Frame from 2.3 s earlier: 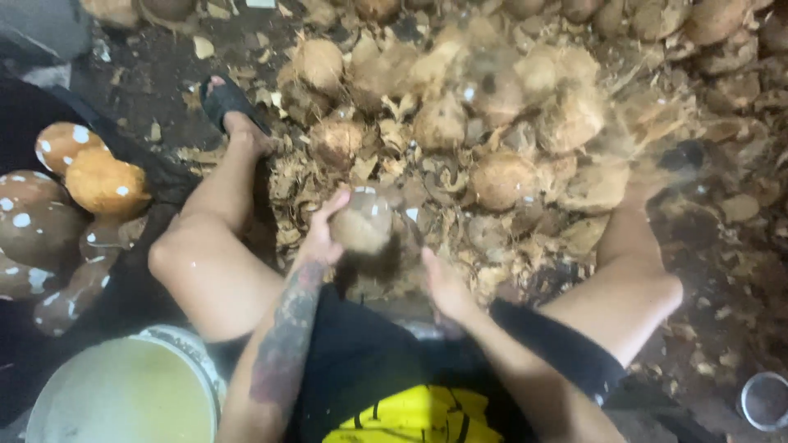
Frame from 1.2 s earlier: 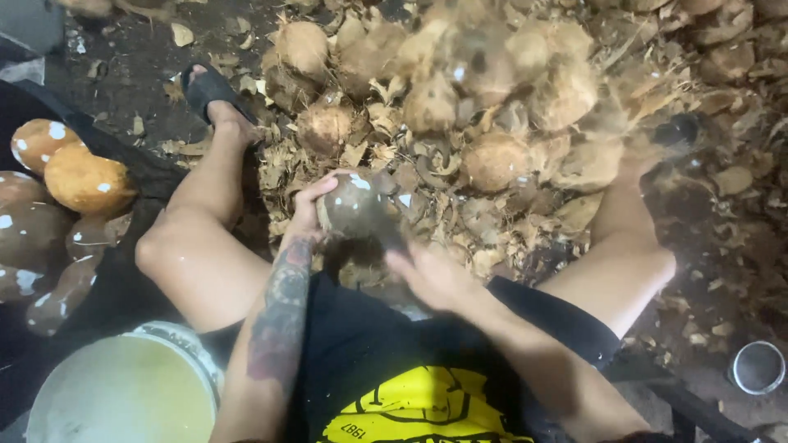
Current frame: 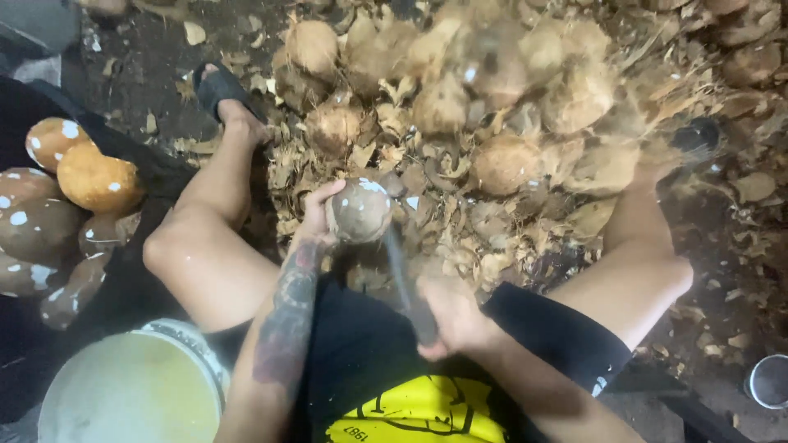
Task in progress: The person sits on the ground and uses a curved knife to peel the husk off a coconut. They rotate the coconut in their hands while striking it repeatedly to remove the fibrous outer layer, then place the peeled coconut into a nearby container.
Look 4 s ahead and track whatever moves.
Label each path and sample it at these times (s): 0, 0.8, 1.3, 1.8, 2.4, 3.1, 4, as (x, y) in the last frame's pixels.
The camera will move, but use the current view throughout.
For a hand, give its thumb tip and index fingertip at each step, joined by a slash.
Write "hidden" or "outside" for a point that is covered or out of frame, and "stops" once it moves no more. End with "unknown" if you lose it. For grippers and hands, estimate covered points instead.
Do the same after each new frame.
brown coconut with white chipped spots: (359, 210) (362, 206) (366, 213) (366, 198) (361, 198) (351, 196) (349, 204)
curved knife: (405, 281) (388, 253) (403, 219) (399, 225) (457, 326) (404, 228) (433, 281)
left hand: (344, 175)/(362, 184) (354, 172)/(364, 178) (363, 178)/(371, 181) (350, 174)/(364, 174) (343, 173)/(357, 175) (324, 168)/(342, 163) (326, 171)/(350, 174)
right hand: (406, 336)/(407, 287) (390, 302)/(403, 263) (394, 253)/(407, 261) (395, 279)/(405, 256) (428, 332)/(418, 293) (399, 240)/(397, 263) (438, 330)/(425, 304)

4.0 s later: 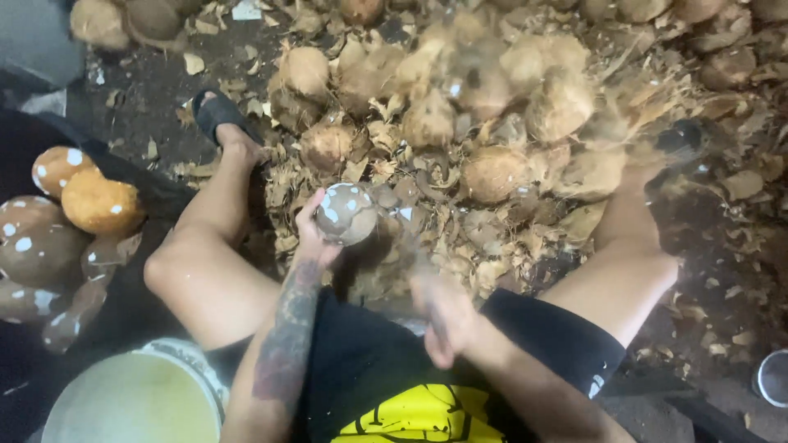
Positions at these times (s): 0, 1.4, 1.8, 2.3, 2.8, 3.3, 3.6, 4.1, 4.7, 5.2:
brown coconut with white chipped spots: (346, 213) (339, 201) (350, 205) (349, 211) (350, 208) (350, 209) (363, 206) (348, 208) (344, 198) (350, 209)
curved knife: (426, 283) (427, 211) (396, 225) (398, 233) (448, 311) (502, 308) (401, 225) (540, 293) (519, 299) (414, 198)
left hand: (322, 182)/(346, 184) (314, 177)/(329, 179) (330, 189)/(339, 182) (326, 182)/(341, 179) (329, 182)/(348, 185) (337, 183)/(346, 186) (345, 196)/(351, 192) (330, 185)/(351, 188) (326, 179)/(332, 178) (332, 186)/(344, 185)
right hand: (431, 330)/(419, 307) (418, 265)/(413, 279) (407, 258)/(405, 281) (392, 250)/(397, 275) (452, 346)/(431, 302) (429, 277)/(421, 296) (410, 262)/(406, 297) (490, 361)/(454, 331) (445, 329)/(416, 294) (422, 250)/(420, 297)

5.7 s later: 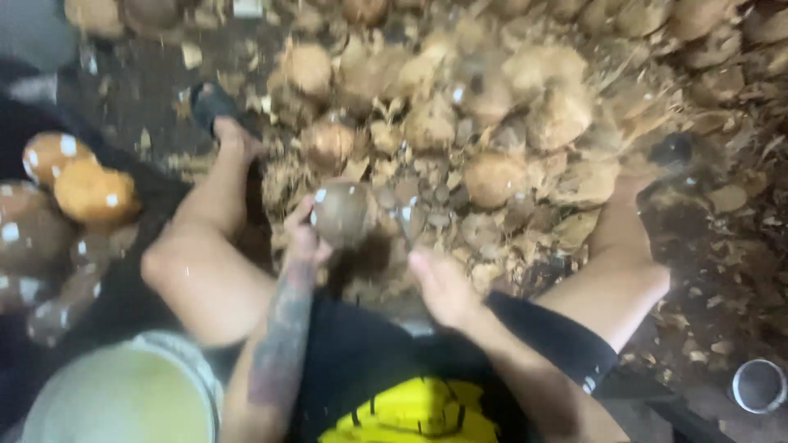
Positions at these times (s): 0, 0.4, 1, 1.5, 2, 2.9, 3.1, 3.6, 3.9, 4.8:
brown coconut with white chipped spots: (342, 213) (351, 217) (352, 232) (352, 222) (350, 222) (346, 220) (343, 217) (353, 222) stops
curved knife: (403, 224) (404, 241) (398, 248) (461, 346) (458, 279) (411, 235) (417, 243) (399, 232) (386, 238) (405, 229)
left hand: (315, 192)/(339, 189) (336, 191)/(343, 187) (330, 194)/(348, 193) (334, 192)/(342, 197) (339, 191)/(351, 199) (318, 190)/(336, 189) (326, 190)/(342, 195) (325, 197)/(344, 193) (333, 199)/(343, 191) (329, 193)/(341, 190)
right hand: (422, 269)/(411, 271) (393, 258)/(391, 275) (403, 271)/(402, 292) (401, 278)/(397, 287) (430, 352)/(435, 315) (421, 259)/(415, 282) (422, 335)/(422, 321) (413, 266)/(412, 302) (409, 294)/(408, 291) (421, 296)/(410, 291)

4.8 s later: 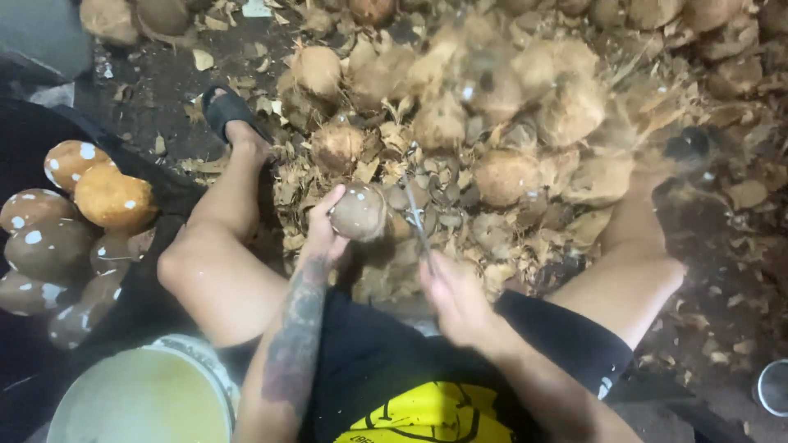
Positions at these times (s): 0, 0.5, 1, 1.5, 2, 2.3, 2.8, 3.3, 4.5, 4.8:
curved knife: (416, 219) (408, 220) (419, 240) (403, 218) (446, 270) (417, 227) (400, 223) (516, 268) (431, 219) (402, 242)
left hand: (339, 184)/(350, 181) (340, 190)/(356, 176) (322, 192)/(337, 167) (341, 190)/(348, 170) (342, 188)/(350, 172) (350, 196)/(359, 174) (345, 183)/(354, 183) (350, 189)/(365, 186) (351, 191)/(364, 193) (362, 188)/(367, 193)
right hand: (433, 285)/(421, 281) (419, 251)/(414, 275) (419, 246)/(425, 278) (426, 257)/(420, 287) (447, 334)/(434, 314) (426, 238)/(429, 285) (408, 264)/(413, 268) (486, 342)/(465, 263) (444, 247)/(440, 301) (415, 284)/(417, 271)

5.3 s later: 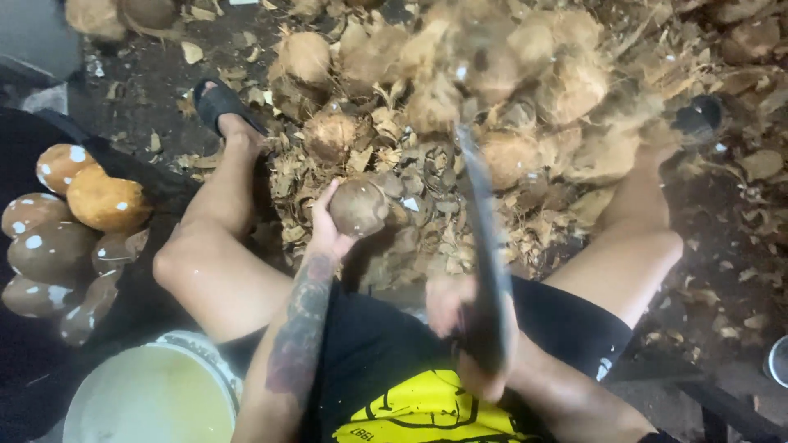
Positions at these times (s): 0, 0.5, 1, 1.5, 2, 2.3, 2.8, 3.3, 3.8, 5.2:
brown coconut with white chipped spots: (358, 207) (359, 211) (370, 220) (347, 205) (345, 202) (356, 201) (352, 210) (345, 204) (348, 206) outside
curved knife: (485, 252) (417, 211) (405, 222) (554, 237) (416, 217) (456, 272) (411, 209) (420, 186) (426, 179) hidden
left hand: (336, 178)/(356, 184) (334, 182)/(350, 180) (350, 186)/(361, 188) (313, 185)/(344, 168) (319, 192)/(343, 171) (339, 185)/(341, 174) (335, 185)/(347, 180) (326, 182)/(333, 179) (333, 183)/(337, 183) (99, 327)/(103, 311)
right hand: (469, 335)/(448, 334) (429, 232)/(431, 285) (421, 242)/(429, 286) (543, 364)/(489, 354) (425, 242)/(424, 291) (419, 272)/(413, 292) (407, 275)/(410, 236) (407, 228)/(425, 208) (420, 222)/(435, 193) (85, 310)/(45, 280)

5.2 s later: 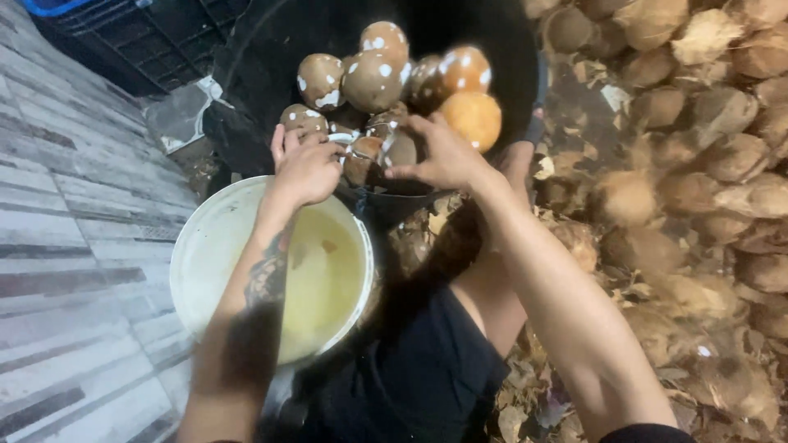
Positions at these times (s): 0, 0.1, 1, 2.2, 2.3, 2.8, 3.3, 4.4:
brown coconut with white chipped spots: (303, 124) (301, 127) (378, 167) hidden hidden hidden hidden hidden
tan fibrous coconut: hidden hidden hidden (673, 331) (710, 341) (582, 394) (565, 401) (586, 416)
left hand: (339, 164)/(344, 154) (343, 167)/(349, 152) (531, 150)/(541, 133) (641, 305)/(651, 293) (664, 327)/(691, 299) (613, 411)/(626, 365) (574, 433)/(606, 387) (623, 402)/(626, 409)
right hand: (388, 174)/(395, 126) (387, 163)/(396, 149) (689, 266)/(681, 244) (687, 347)/(697, 352) (737, 354)/(749, 372) (631, 432)/(610, 432) (607, 423)/(588, 403) outside

